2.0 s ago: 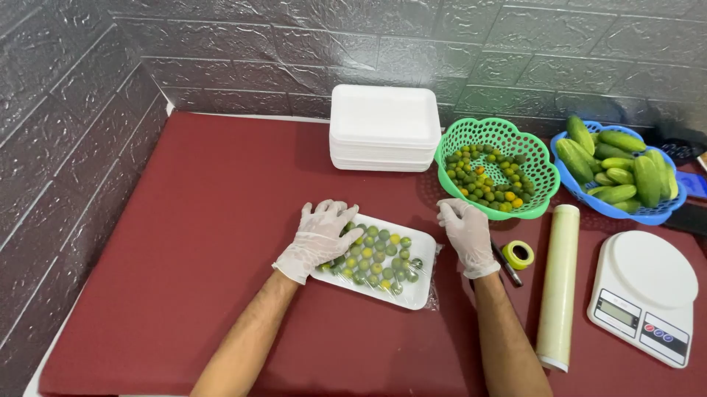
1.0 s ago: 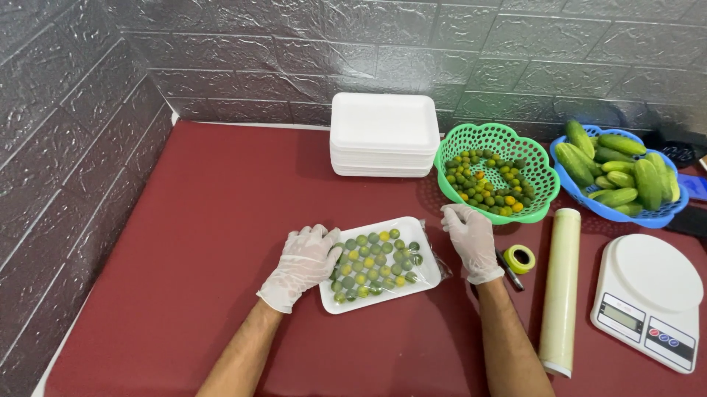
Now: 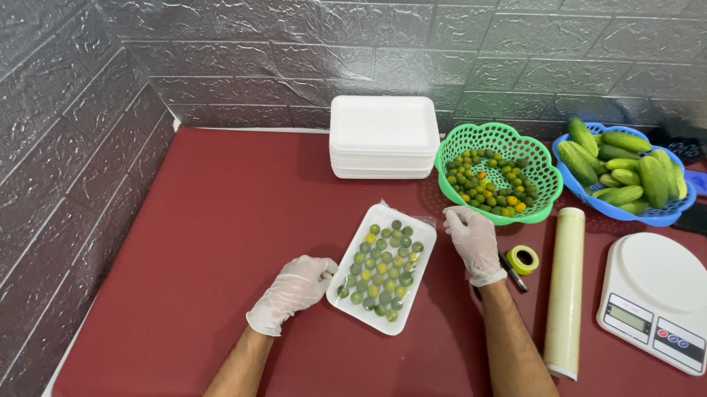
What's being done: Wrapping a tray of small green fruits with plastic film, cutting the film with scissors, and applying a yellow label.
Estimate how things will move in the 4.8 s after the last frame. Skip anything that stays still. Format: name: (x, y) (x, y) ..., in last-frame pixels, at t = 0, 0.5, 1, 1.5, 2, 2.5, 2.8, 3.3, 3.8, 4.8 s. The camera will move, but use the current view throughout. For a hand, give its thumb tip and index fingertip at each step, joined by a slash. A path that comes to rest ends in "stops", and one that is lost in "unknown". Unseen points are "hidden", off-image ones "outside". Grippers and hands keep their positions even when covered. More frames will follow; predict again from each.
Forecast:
film-wrapped white tray of small green fruits: (382, 268) (386, 270) (396, 267) (395, 266) (394, 267) (394, 268) (395, 269) (396, 272) (396, 272) (393, 267)
left hand: (326, 281)/(335, 279) (331, 293)/(341, 285) (345, 300)/(357, 299) (350, 291)/(350, 297) (361, 229)/(360, 226) (383, 210)/(385, 203) (386, 207)/(388, 203) (387, 204)/(388, 212) (387, 200)/(387, 209) (382, 192)/(384, 202)
right hand: (448, 214)/(444, 212) (432, 219)/(439, 209) (396, 234)/(413, 207) (396, 235)/(414, 207) (394, 239)/(413, 209) (395, 243)/(412, 208) (414, 216)/(423, 201) (413, 206)/(416, 196) (416, 200)/(417, 188) (403, 203)/(402, 197)

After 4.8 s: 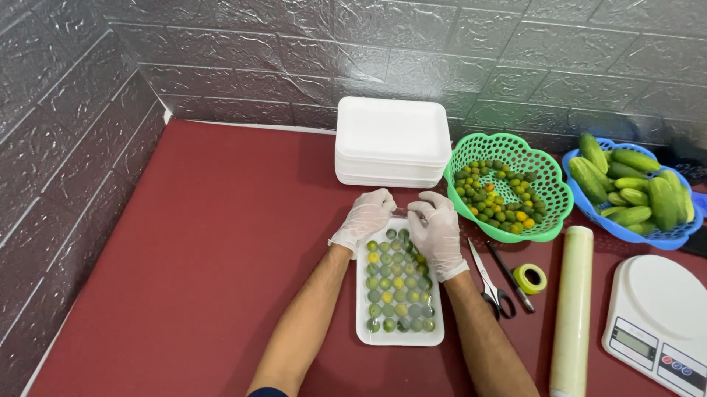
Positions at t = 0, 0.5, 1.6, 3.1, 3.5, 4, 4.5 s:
right hand: (411, 214)/(411, 207) (395, 221)/(398, 218) (398, 217)/(400, 219) (402, 212)/(403, 212) (403, 210)/(406, 215) (402, 212)/(403, 218) (404, 215)/(408, 214)

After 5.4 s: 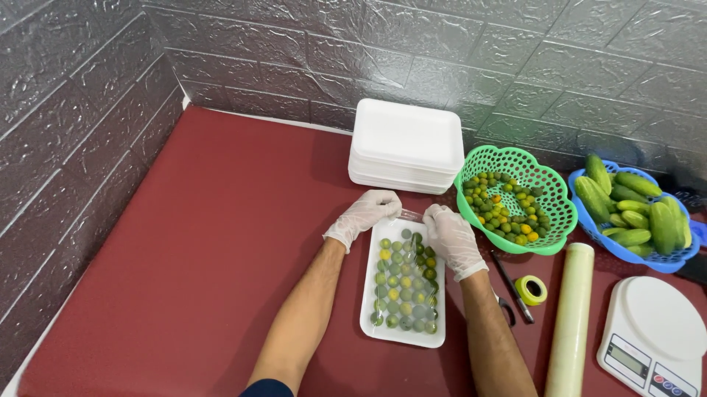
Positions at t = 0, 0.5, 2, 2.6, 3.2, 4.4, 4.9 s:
left hand: (402, 209)/(401, 214) (394, 214)/(399, 213) (394, 214)/(399, 211) (405, 222)/(411, 223) (397, 214)/(402, 212) (394, 208)/(398, 209) (392, 198)/(394, 201)
right hand: (425, 219)/(426, 219) (436, 222)/(431, 220) (437, 218)/(432, 215) (440, 218)/(436, 214) (440, 218)/(435, 214) (437, 214)/(435, 209) (438, 209)/(435, 205)

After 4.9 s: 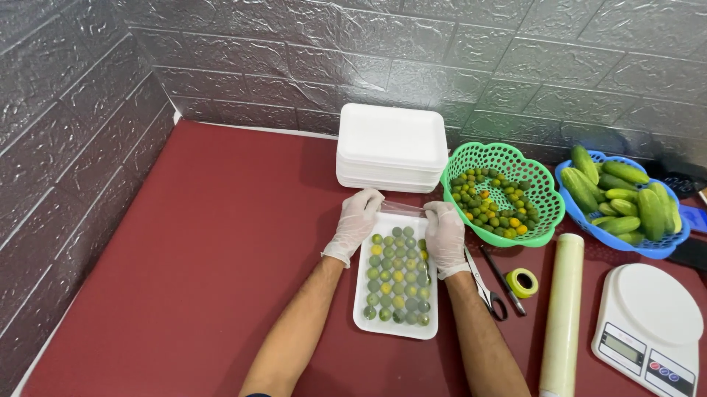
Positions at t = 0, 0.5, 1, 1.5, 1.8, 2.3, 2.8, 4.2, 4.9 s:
right hand: (428, 210)/(425, 206) (430, 210)/(427, 208) (428, 208)/(425, 207) (431, 209)/(428, 208) (429, 208)/(425, 206) (431, 205)/(430, 202) (429, 202)/(425, 202) (425, 211)/(418, 210) (416, 224)/(416, 218)

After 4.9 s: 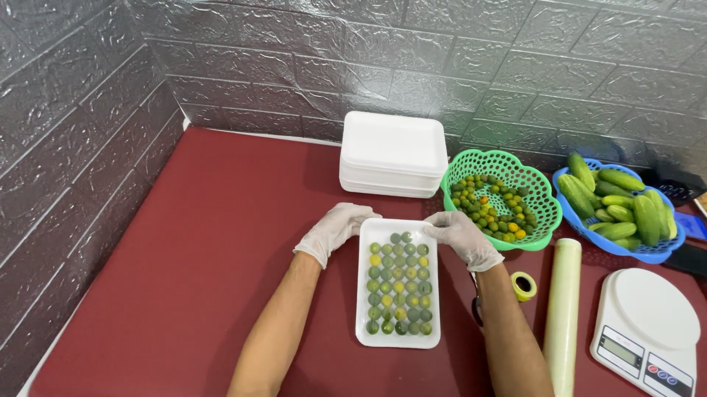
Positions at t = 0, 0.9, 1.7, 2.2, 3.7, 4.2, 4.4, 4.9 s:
left hand: (375, 211)/(381, 213) (374, 225)/(372, 223) (373, 227)/(367, 230) (372, 230)/(366, 235) (368, 229)/(366, 233) (408, 241)/(418, 225) (431, 257)/(442, 244) (436, 269)/(438, 249)
right hand: (417, 230)/(417, 225) (424, 226)/(424, 226) (424, 232)/(421, 232) (421, 235)/(422, 236) (426, 235)/(427, 235) (445, 242)/(444, 233) (449, 238)/(446, 234) (455, 236)/(449, 234)

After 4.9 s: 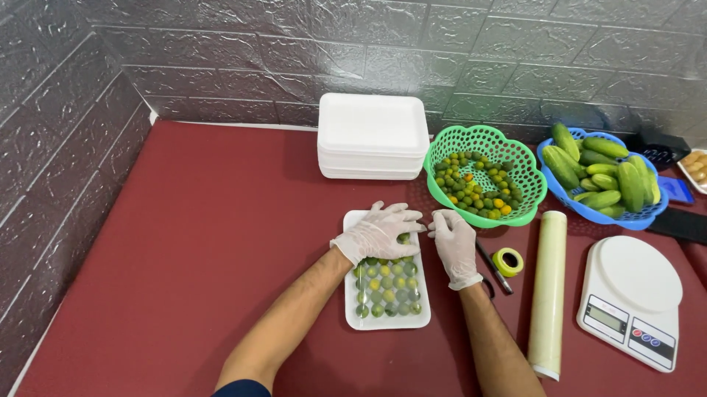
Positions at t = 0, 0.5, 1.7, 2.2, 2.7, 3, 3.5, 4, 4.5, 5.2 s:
film-wrapped white tray of small green fruits: (386, 269) (383, 269) (367, 262) (368, 261) (375, 249) stops
left hand: (419, 252)/(421, 231) (395, 233)/(394, 213) (350, 239)/(341, 213) (349, 237)/(335, 214) (345, 220)/(340, 201) (325, 210)/(330, 191) (323, 209)/(331, 187) (320, 211)/(328, 190) (323, 212)/(329, 191) (327, 211)/(331, 187)
right hand: (437, 217)/(432, 215) (437, 217)/(431, 216) (429, 223)/(428, 221) (424, 222)/(424, 218) (431, 218)/(429, 213) (430, 219)/(429, 214) (431, 218)/(430, 214) (426, 221)/(426, 215) stops

